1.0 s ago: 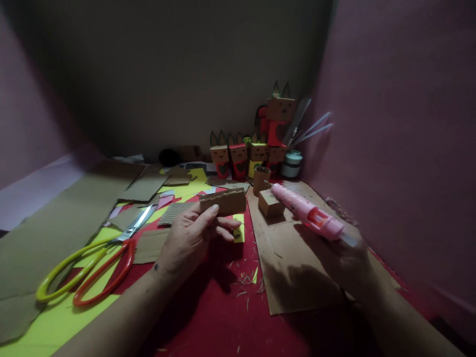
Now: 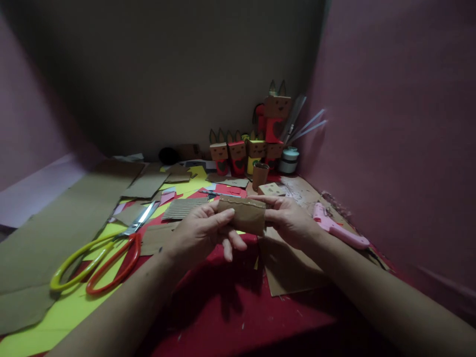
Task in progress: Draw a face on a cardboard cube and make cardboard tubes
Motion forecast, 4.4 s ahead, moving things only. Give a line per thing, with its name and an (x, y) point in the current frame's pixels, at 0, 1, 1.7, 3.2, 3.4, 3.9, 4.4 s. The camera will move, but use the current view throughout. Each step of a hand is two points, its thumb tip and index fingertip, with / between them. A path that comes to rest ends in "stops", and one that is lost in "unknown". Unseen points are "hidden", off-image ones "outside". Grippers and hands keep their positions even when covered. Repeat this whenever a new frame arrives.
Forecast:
cardboard piece rolled into a tube: (242, 215) (243, 231) stops
left hand: (242, 214)/(247, 216) (236, 229)/(240, 236) (237, 234)/(241, 241) (238, 233)/(240, 235) (235, 233)/(240, 233) (235, 231)/(242, 232) (234, 233)/(238, 234)
right hand: (255, 217)/(245, 200) (261, 232)/(241, 215) (261, 234)/(238, 220) (259, 233)/(241, 222) (261, 233)/(242, 223) (261, 232)/(242, 223) (255, 234)/(241, 223)

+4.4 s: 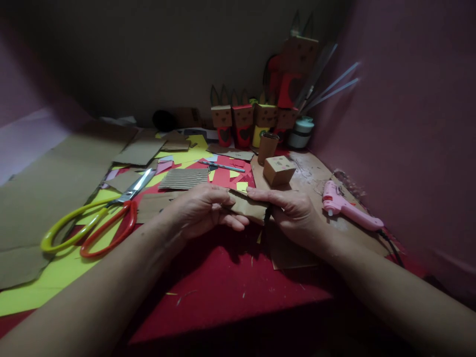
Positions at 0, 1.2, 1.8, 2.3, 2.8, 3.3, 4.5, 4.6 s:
cardboard piece rolled into a tube: (248, 207) (246, 207) (247, 205) (245, 185) (251, 189) (248, 192) (253, 184) (252, 184)
left hand: (236, 205)/(241, 206) (239, 195)/(252, 200) (239, 195)/(251, 198) (238, 179)/(244, 179) (248, 184)/(254, 186) (242, 175)/(253, 190) (257, 195)/(259, 185) (254, 194)/(255, 187)
right hand: (260, 208)/(245, 195) (262, 206)/(244, 207) (263, 203)/(248, 203) (266, 179)/(265, 196) (263, 185)/(267, 198) (260, 188)/(259, 200) (256, 196)/(252, 187) (255, 196)/(251, 190)

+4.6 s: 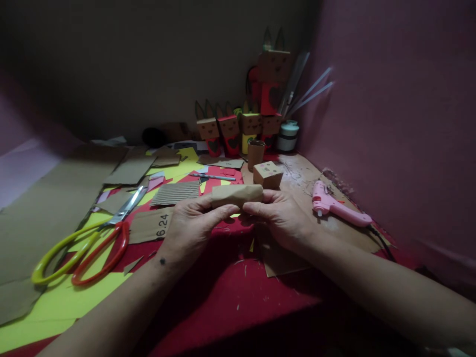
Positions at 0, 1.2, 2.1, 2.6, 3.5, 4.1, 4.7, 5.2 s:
left hand: (240, 205)/(241, 197) (243, 207)/(246, 202) (231, 198)/(235, 199) (232, 195)/(236, 193) (234, 196)/(240, 197) (237, 202)/(239, 199) (230, 191)/(240, 196) (229, 193)/(232, 190)
right hand: (241, 207)/(238, 201) (240, 205)/(243, 203) (245, 200)/(241, 195) (247, 194)/(245, 194) (247, 199)/(243, 195) (247, 196)/(245, 193) (251, 186)/(257, 195) (247, 194)/(247, 196)

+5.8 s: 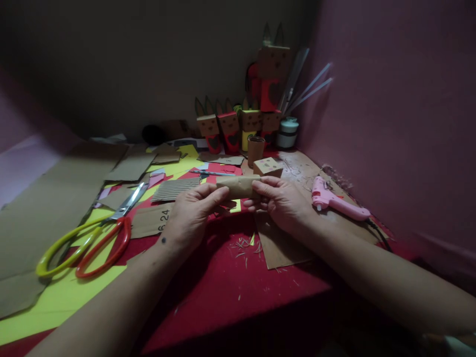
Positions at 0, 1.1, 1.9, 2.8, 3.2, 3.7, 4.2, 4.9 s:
cardboard piece rolled into a tube: (239, 185) (239, 189) (245, 200) (279, 127) (278, 140) (274, 145) (271, 149) (271, 149)
left hand: (231, 188)/(234, 190) (230, 185)/(236, 186) (242, 211)/(230, 164) (284, 126)/(280, 113) (280, 141)/(283, 132) unknown
right hand: (248, 185)/(247, 184) (248, 186)/(250, 188) (236, 232)/(231, 202) (242, 212)/(233, 199) (237, 217)/(229, 214) (239, 219)/(232, 219) (240, 222)/(230, 222) (247, 219)/(235, 221)

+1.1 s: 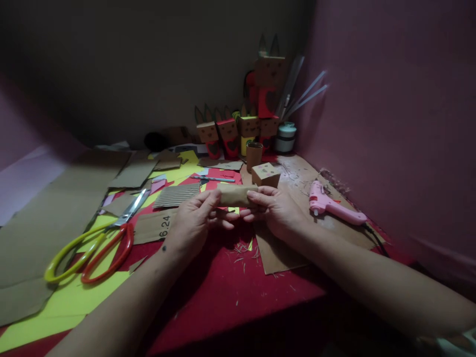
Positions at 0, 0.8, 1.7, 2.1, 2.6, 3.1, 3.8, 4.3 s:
cardboard piece rolled into a tube: (237, 195) (242, 207) (275, 135) (275, 146) (272, 150) (269, 154) stops
left hand: (228, 193)/(234, 193) (239, 219)/(227, 174) (279, 135)/(276, 121) (277, 147)/(280, 138) unknown
right hand: (245, 193)/(247, 194) (233, 240)/(228, 209) (240, 218)/(231, 205) (235, 223)/(227, 221) (237, 225)/(230, 226) (238, 228)/(229, 228) (244, 225)/(233, 227) (219, 227)/(211, 232)

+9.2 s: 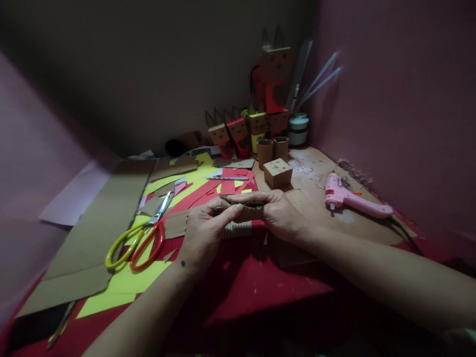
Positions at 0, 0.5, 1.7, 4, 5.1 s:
ridged corrugated cardboard piece: (239, 228) (226, 202) (220, 201) (167, 187) (167, 187)
small creased cardboard sheet: (245, 203) (239, 216) (246, 218) (183, 181) (183, 181)
large long cardboard sheet: (98, 226) (98, 226) (98, 226) (93, 230) (26, 227)
left hand: (241, 206)/(241, 213) (237, 203)/(238, 205) (240, 204)/(233, 195) (67, 240)/(57, 237) (26, 239)/(8, 237)
right hand: (238, 210)/(235, 201) (240, 219)/(226, 204) (250, 198)/(245, 185) (246, 223)/(239, 224) (215, 254)/(213, 259)

